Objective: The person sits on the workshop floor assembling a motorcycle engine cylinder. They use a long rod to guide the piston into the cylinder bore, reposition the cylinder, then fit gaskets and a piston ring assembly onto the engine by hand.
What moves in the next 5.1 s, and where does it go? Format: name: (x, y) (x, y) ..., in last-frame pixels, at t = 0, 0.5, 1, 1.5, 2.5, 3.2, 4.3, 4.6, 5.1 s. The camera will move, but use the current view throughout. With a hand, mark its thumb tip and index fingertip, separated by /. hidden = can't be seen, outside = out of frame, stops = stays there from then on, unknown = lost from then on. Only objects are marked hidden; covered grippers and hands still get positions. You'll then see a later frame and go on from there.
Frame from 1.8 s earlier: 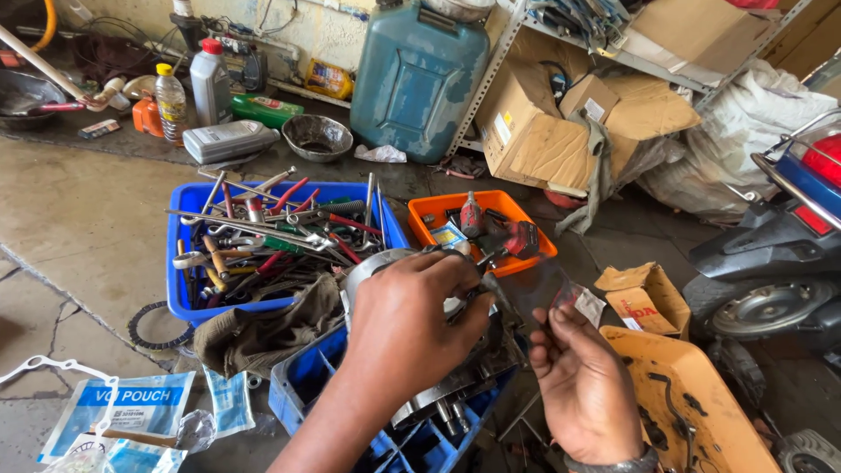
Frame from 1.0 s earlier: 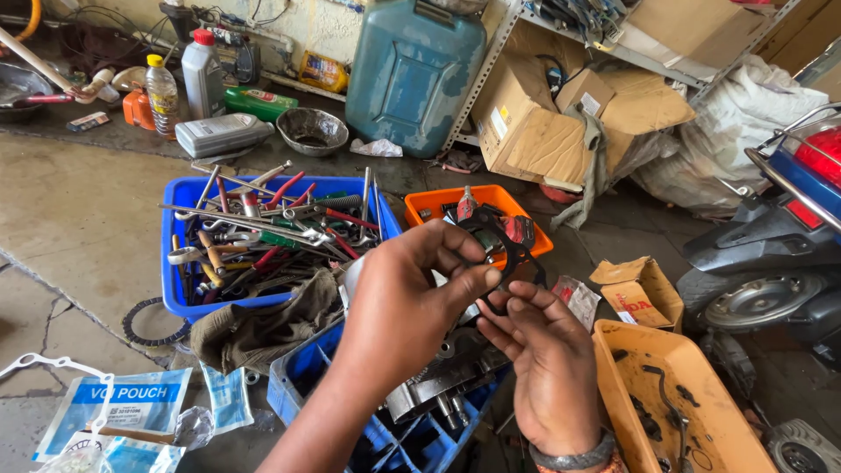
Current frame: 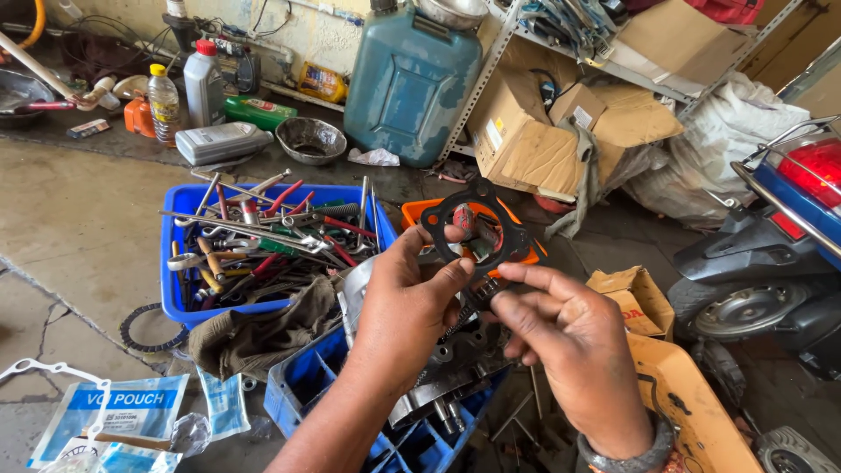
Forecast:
black cylinder head gasket: (476, 236) (475, 246) (443, 292) (450, 300) (443, 296) (433, 303) (442, 304) stops
metal timing chain: (484, 289) (472, 300) (480, 298) (475, 307) (472, 304) (475, 303) (491, 310) (470, 292) (466, 279)
left hand: (472, 262)/(462, 238) (467, 272)/(453, 240) (442, 303)/(411, 247) (432, 309)/(424, 259) (427, 346)/(438, 285) (383, 317)/(407, 249) (419, 361)/(444, 275) (463, 334)/(465, 266) (467, 289)/(461, 263)
right hand: (504, 308)/(501, 271) (498, 301)/(492, 267) (500, 290)/(499, 276) (498, 298)/(493, 283) (497, 298)/(488, 280) (500, 293)/(495, 276) (526, 306)/(521, 288) (487, 292)/(481, 274) (467, 340)/(475, 319)

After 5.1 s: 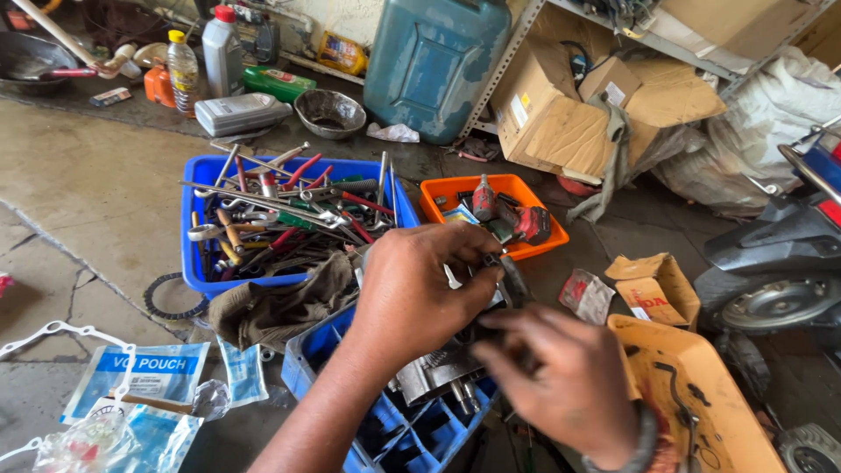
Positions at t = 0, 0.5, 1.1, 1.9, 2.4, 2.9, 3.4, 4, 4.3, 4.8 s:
black cylinder head gasket: (474, 288) (474, 288) (474, 288) (472, 267) (480, 261) (488, 240) (501, 227) (515, 217) (511, 235) (523, 227)
metal timing chain: (491, 263) (491, 267) (480, 275) (455, 275) (475, 272) (486, 269) (485, 258) (500, 255) (510, 249) (510, 263)
left hand: (492, 274)/(486, 245) (492, 282)/(490, 257) (489, 276)/(485, 253) (454, 276)/(443, 257) (474, 267)/(459, 249) (490, 275)/(480, 250) (490, 255)/(479, 233) (475, 245)/(479, 224) (471, 256)/(427, 195) (494, 278)/(497, 260)
right hand: (489, 327)/(499, 305) (468, 348)/(478, 337) (479, 274)/(476, 257) (477, 279)/(468, 260) (479, 282)/(469, 268) (514, 241)/(499, 229) (491, 285)/(505, 188) (509, 265)/(510, 223) (521, 259)/(518, 236) (514, 279)/(514, 248)

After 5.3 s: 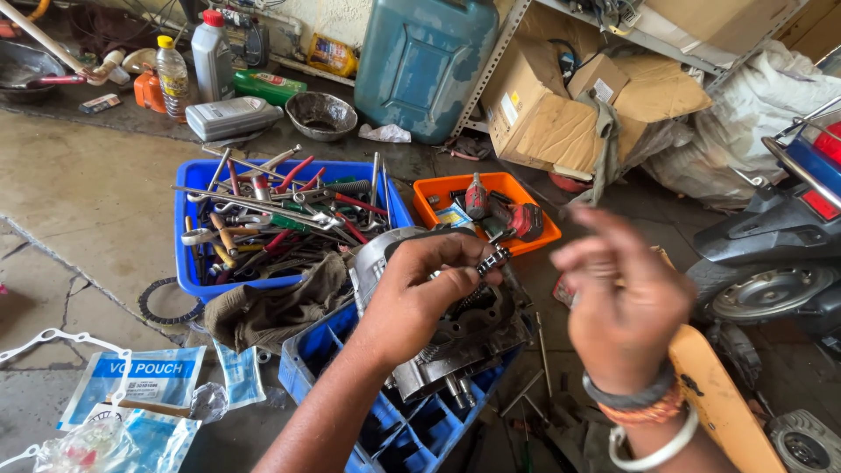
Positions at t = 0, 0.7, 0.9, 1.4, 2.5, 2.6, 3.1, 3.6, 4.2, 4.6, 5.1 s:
black cylinder head gasket: (493, 226) (476, 229) (475, 228) (462, 243) (449, 284) (451, 284) (453, 281) (460, 285) (452, 282) stops
metal timing chain: (484, 269) (478, 283) (483, 282) (483, 286) (479, 293) (479, 293) (483, 267) (483, 288) (485, 281) (479, 279) (477, 278)
left hand: (472, 280)/(493, 266) (478, 244)/(470, 294) (474, 245)/(472, 290) (459, 251)/(455, 284) (418, 341)/(401, 249) (429, 343)/(409, 241) (453, 349)/(457, 271) (445, 368)/(461, 259) (433, 327)/(440, 272) (440, 322)/(436, 264) (439, 319)/(440, 284)
right hand: (571, 239)/(568, 228) (520, 278)/(509, 307) (520, 262)/(528, 256) (500, 283)/(503, 264) (503, 289)/(506, 265) (504, 290)/(507, 266) (510, 255)/(505, 240) (504, 275)/(495, 263) (508, 267)/(504, 250) (499, 265)/(495, 251) (499, 266)/(495, 250)

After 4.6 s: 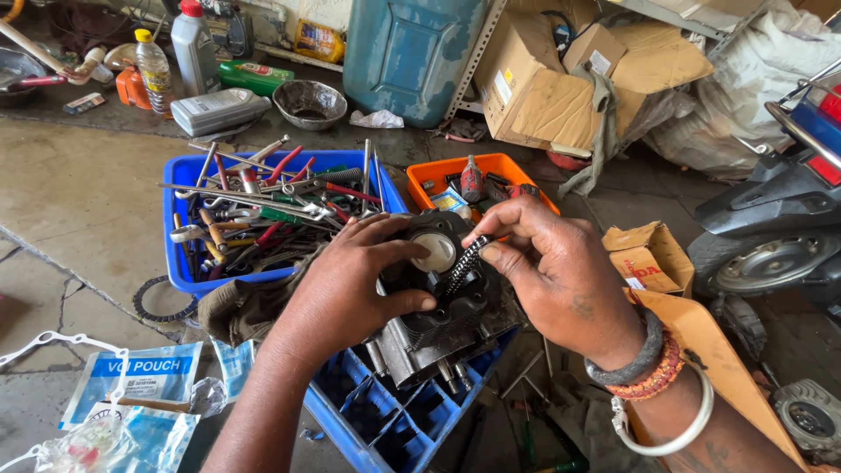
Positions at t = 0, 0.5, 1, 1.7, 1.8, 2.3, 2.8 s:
metal timing chain: (465, 265) (463, 264) (468, 266) (468, 264) (466, 264) (452, 256) (448, 263)
left hand: (430, 311)/(423, 252) (429, 307)/(429, 272) (419, 322)/(425, 262) (422, 324)/(421, 236) stops
right hand: (484, 250)/(480, 235) (485, 251)/(480, 234) (492, 251)/(488, 236) (496, 245)/(489, 233) (492, 246)/(486, 233) (462, 265)/(423, 270) (457, 286)/(426, 283)

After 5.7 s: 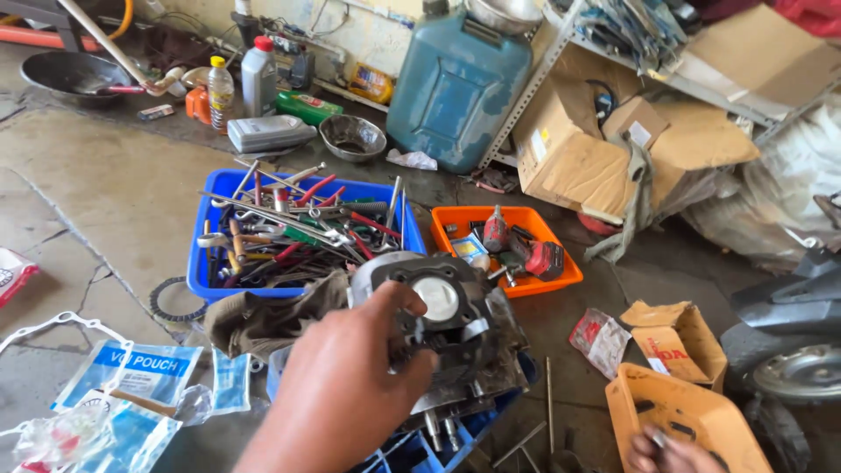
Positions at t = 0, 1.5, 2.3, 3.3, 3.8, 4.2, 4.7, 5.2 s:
metal timing chain: hidden (456, 350) (455, 352) (502, 285) (474, 308) (472, 315) (467, 320) (461, 322)
left hand: (431, 359)/(421, 311) (471, 381)/(434, 308) (471, 356)/(456, 331) (496, 291)/(511, 256) (463, 291)/(477, 272) (472, 330)/(452, 313) (470, 332)/(472, 311) (445, 331)/(481, 324)
right hand: (641, 402)/(625, 413) (501, 296)/(500, 287) (489, 305)/(489, 294) (488, 335)/(484, 308) (495, 343)/(491, 326) (510, 315)/(504, 308) (494, 319)/(505, 317) (499, 317)/(508, 315)

